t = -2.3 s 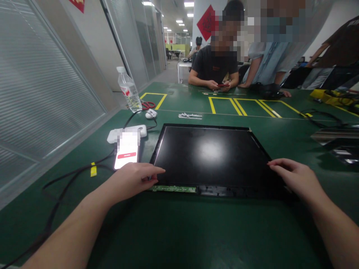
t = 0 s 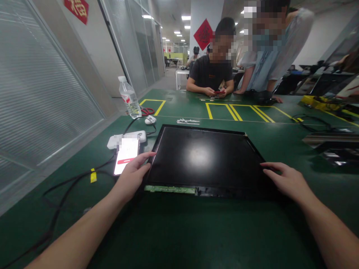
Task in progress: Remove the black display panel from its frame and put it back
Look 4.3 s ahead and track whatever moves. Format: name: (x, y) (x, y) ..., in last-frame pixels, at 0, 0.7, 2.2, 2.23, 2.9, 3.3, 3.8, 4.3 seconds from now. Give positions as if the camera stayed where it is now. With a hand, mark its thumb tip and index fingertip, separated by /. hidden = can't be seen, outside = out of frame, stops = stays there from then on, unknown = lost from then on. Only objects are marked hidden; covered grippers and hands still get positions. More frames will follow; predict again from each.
black display panel: (206, 157) (204, 157) (204, 157) (204, 157) (205, 157) (205, 156) (206, 155) (210, 149)
left hand: (154, 164)/(156, 154) (153, 163)/(148, 155) (164, 160)/(157, 158) (164, 160)/(157, 158) (163, 158)/(160, 156) (159, 157)/(160, 153) (161, 166)/(162, 148) (158, 168)/(156, 145)

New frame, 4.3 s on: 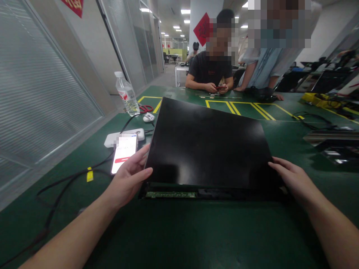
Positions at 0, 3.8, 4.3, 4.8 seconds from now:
black display panel: (209, 147) hidden (267, 137) (224, 158)
left hand: (155, 167)/(154, 143) (167, 187)/(175, 178) (155, 157)/(158, 152) (144, 157)/(157, 147)

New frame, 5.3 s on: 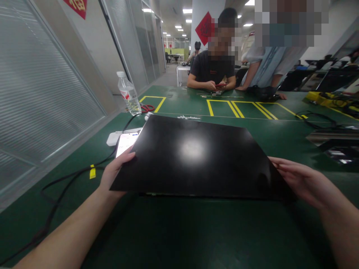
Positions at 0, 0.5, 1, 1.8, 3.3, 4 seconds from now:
black display panel: (199, 156) (196, 155) (201, 154) (205, 157) stops
left hand: (138, 152)/(147, 144) (143, 152)/(146, 140) (150, 149)/(151, 142) (159, 155)/(161, 147) (161, 160)/(158, 148) (160, 159)/(160, 150)
right hand: (277, 167)/(267, 158) (274, 164)/(274, 158) (277, 162)/(277, 159) (276, 161)/(276, 160) (268, 164)/(268, 164) (269, 164)/(268, 165)

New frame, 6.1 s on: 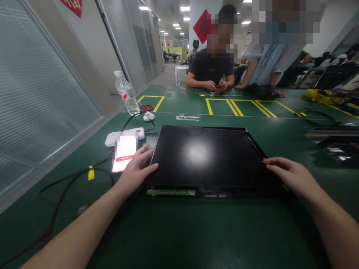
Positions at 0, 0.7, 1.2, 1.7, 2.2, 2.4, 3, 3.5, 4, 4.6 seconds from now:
left hand: (160, 163)/(158, 151) (162, 166)/(159, 154) (162, 166)/(160, 155) (163, 171)/(163, 156) (160, 183)/(167, 169) (160, 182)/(168, 173) (160, 181)/(168, 177) (161, 181)/(165, 182) stops

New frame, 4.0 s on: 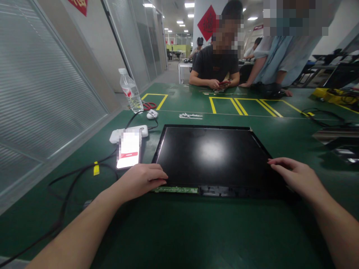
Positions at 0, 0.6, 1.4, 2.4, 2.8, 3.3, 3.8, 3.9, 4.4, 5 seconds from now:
left hand: (164, 179)/(167, 182) (164, 179)/(167, 181) (157, 164)/(159, 153) (155, 164)/(159, 151) (154, 163)/(162, 154) (155, 160)/(155, 148) (157, 159)/(155, 147) (159, 158)/(156, 147) (159, 156)/(159, 148) (160, 154)/(163, 153)

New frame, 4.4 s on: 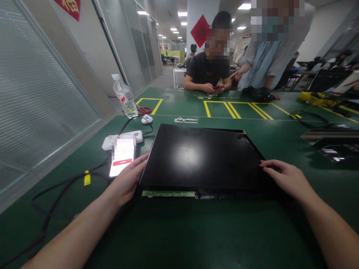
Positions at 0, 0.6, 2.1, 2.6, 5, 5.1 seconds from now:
black display panel: (203, 157) (202, 157) (202, 154) (205, 151) hidden (306, 146)
left hand: (154, 162)/(154, 153) (155, 160)/(158, 159) (157, 168)/(157, 151) (153, 169)/(154, 147) (167, 200)/(171, 167) (167, 202)/(171, 168)
right hand: (264, 167)/(260, 167) (263, 167)/(260, 167) (263, 167)/(261, 167) (265, 161)/(265, 159) unknown

